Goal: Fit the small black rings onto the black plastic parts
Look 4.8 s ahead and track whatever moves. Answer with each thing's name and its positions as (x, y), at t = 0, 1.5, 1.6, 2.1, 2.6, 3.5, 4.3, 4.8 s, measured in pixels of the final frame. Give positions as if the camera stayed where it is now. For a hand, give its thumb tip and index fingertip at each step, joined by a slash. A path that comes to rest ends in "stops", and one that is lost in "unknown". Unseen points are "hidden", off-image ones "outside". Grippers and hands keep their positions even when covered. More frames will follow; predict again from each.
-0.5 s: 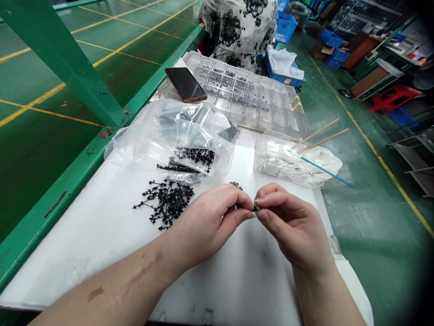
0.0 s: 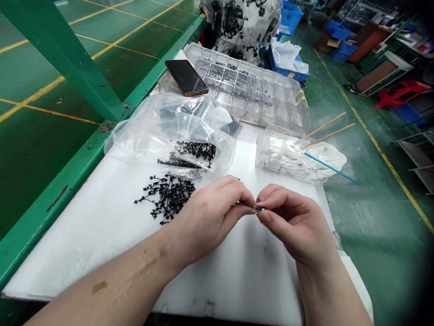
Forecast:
thin blue-handled brush: (330, 168) (330, 168) (330, 168) (337, 166) (342, 166) (309, 188) (307, 187) (344, 165)
black plastic stem part: (255, 207) (241, 196) (241, 194) (242, 193) (243, 195) (246, 189) (249, 192) (240, 192)
left hand: (250, 204)/(252, 212) (241, 191)/(241, 203) (241, 189)/(240, 204) (241, 189)/(240, 204) (240, 191)/(239, 205) (237, 189)/(242, 200) (239, 191)/(243, 202) (236, 189)/(239, 202)
right hand: (256, 211)/(261, 212) (378, 182)/(397, 189) (364, 179)/(368, 187) (356, 173)/(357, 182) (364, 173)/(370, 181) (353, 186)/(348, 194) (350, 185)/(347, 192) (373, 178)/(374, 190)

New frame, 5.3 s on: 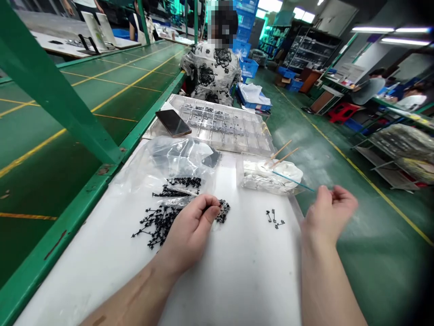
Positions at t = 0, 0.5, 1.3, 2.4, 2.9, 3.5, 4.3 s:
black plastic stem part: (218, 207) (220, 209) (228, 211) (236, 220) (237, 223) (238, 225) (271, 216)
small black ring: hidden hidden (235, 212) (246, 219) (241, 221) (239, 224) hidden
left hand: (215, 204)/(218, 213) (216, 204)/(219, 212) (223, 212)/(226, 221) (229, 221)/(232, 228) (232, 223)/(233, 232) (228, 222)/(236, 229) (225, 210)/(228, 208)
right hand: (316, 184)/(318, 189) (229, 219)/(227, 222) (237, 214)/(233, 214) (243, 224)/(247, 217) (237, 227)/(239, 219) (233, 228)/(236, 225) (271, 208)/(275, 212)

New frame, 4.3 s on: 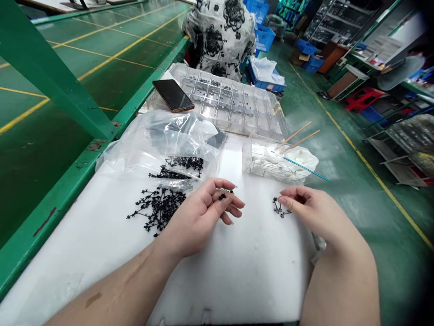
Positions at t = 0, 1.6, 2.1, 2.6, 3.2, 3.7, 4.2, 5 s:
thin blue-handled brush: (305, 168) (305, 168) (305, 168) (305, 168) (309, 168) (319, 159) (286, 189) (283, 190)
black plastic stem part: (222, 197) (236, 210) (237, 210) (236, 209) (236, 207) (230, 203) (225, 192) (226, 193)
left hand: (231, 195)/(234, 194) (236, 209)/(232, 217) (238, 209)/(233, 217) (239, 205)/(232, 214) (235, 204)/(232, 214) (233, 200)/(230, 207) (226, 193)/(222, 201) (226, 193)/(224, 201)

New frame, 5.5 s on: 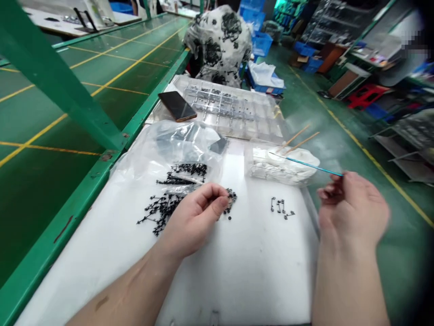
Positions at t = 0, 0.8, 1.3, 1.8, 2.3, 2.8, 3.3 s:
thin blue-handled brush: (309, 165) (304, 176) stops
black plastic stem part: (227, 199) (224, 191) (236, 203) (241, 208) (244, 213) stops
small black ring: (229, 217) (231, 216) (241, 206) (260, 215) (249, 215) (247, 215) (245, 217)
left hand: (229, 195)/(227, 204) (225, 189)/(223, 196) (236, 204)/(235, 210) (239, 209)/(238, 216) (242, 213)/(242, 223) (243, 215)/(242, 225) (239, 212)/(245, 221)
right hand: (339, 175)/(345, 178) (235, 218)/(233, 220) (245, 209)/(244, 207) (259, 220)/(264, 211) (247, 220)/(253, 212) (246, 220)/(249, 212) (242, 223)/(242, 214)

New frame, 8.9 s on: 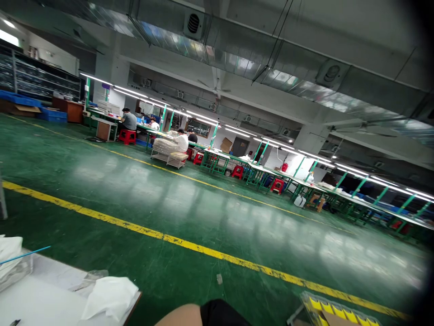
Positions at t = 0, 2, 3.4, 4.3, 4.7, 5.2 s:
thin blue-handled brush: (22, 255) outside outside outside outside outside

